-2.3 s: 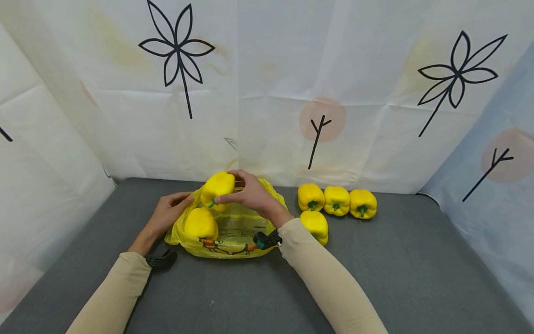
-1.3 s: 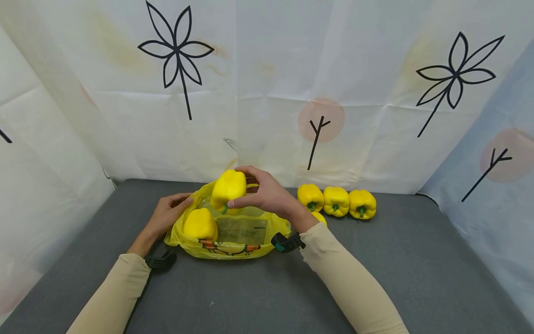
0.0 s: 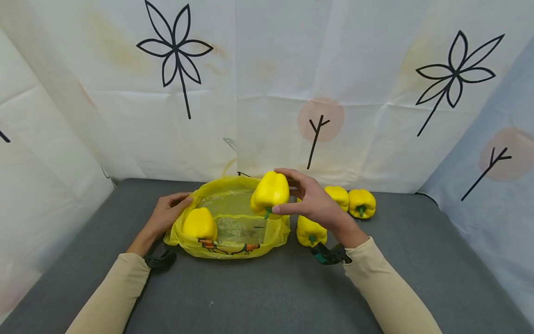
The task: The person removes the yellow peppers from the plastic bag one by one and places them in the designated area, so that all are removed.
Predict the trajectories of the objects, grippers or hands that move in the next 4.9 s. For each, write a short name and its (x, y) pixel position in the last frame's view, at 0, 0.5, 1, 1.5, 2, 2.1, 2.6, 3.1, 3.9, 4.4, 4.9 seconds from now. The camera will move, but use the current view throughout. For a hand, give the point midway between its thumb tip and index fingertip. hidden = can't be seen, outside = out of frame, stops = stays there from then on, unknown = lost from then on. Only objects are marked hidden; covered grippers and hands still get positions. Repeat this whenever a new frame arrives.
yellow bell pepper: (270, 193) (286, 195) (301, 194) (316, 195) (330, 196) (333, 197) (340, 202) (345, 213) (346, 220) (343, 226) (342, 229)
right hand: (272, 188) (288, 191) (304, 190) (319, 191) (333, 192) (336, 193) (344, 197) (347, 207) (349, 214) (346, 220) (343, 223)

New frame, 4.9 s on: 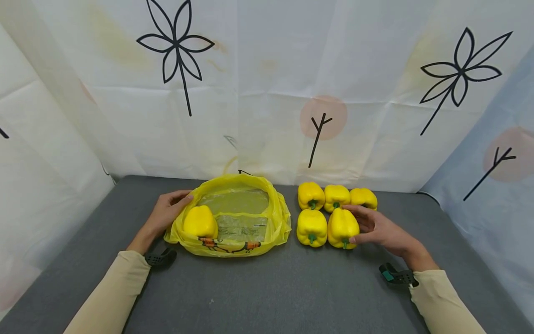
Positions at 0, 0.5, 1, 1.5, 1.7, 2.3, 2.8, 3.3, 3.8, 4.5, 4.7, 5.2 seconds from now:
right hand: (345, 223) (346, 223) (346, 223) (346, 223) (346, 222) (350, 219) (358, 209) (358, 205) (353, 205) (339, 199) (333, 197) (321, 196)

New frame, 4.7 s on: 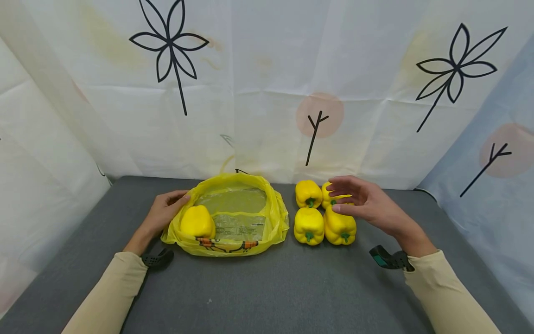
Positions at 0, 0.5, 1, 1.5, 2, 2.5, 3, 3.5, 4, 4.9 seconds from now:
right hand: (330, 195) (318, 194) (301, 189) (281, 184) (257, 184) (233, 190) (217, 197) (204, 208) (198, 215) (193, 221)

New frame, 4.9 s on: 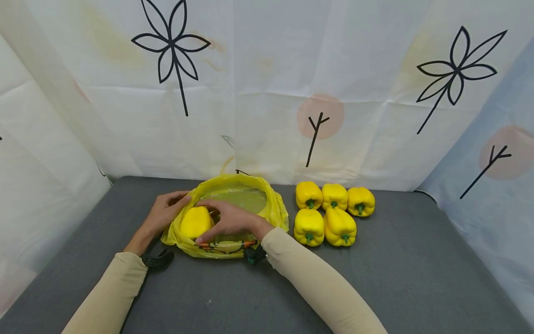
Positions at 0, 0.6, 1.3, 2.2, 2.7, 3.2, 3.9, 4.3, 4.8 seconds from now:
yellow bell pepper: (196, 224) (205, 218) (213, 210) (227, 203) (246, 202) (257, 200) (279, 198) (285, 198) (302, 199)
right hand: (194, 222) (202, 214) (212, 206) (228, 200) (246, 198) (257, 197) (279, 194) (286, 194) (305, 195)

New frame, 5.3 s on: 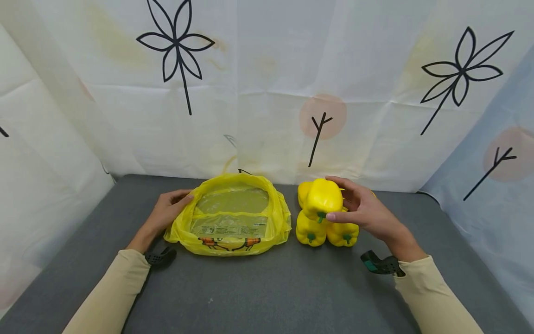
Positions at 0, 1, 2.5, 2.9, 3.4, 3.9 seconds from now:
yellow bell pepper: (323, 200) (362, 201) (377, 224) (375, 230) stops
right hand: (325, 196) (366, 196) (380, 218) (378, 224) stops

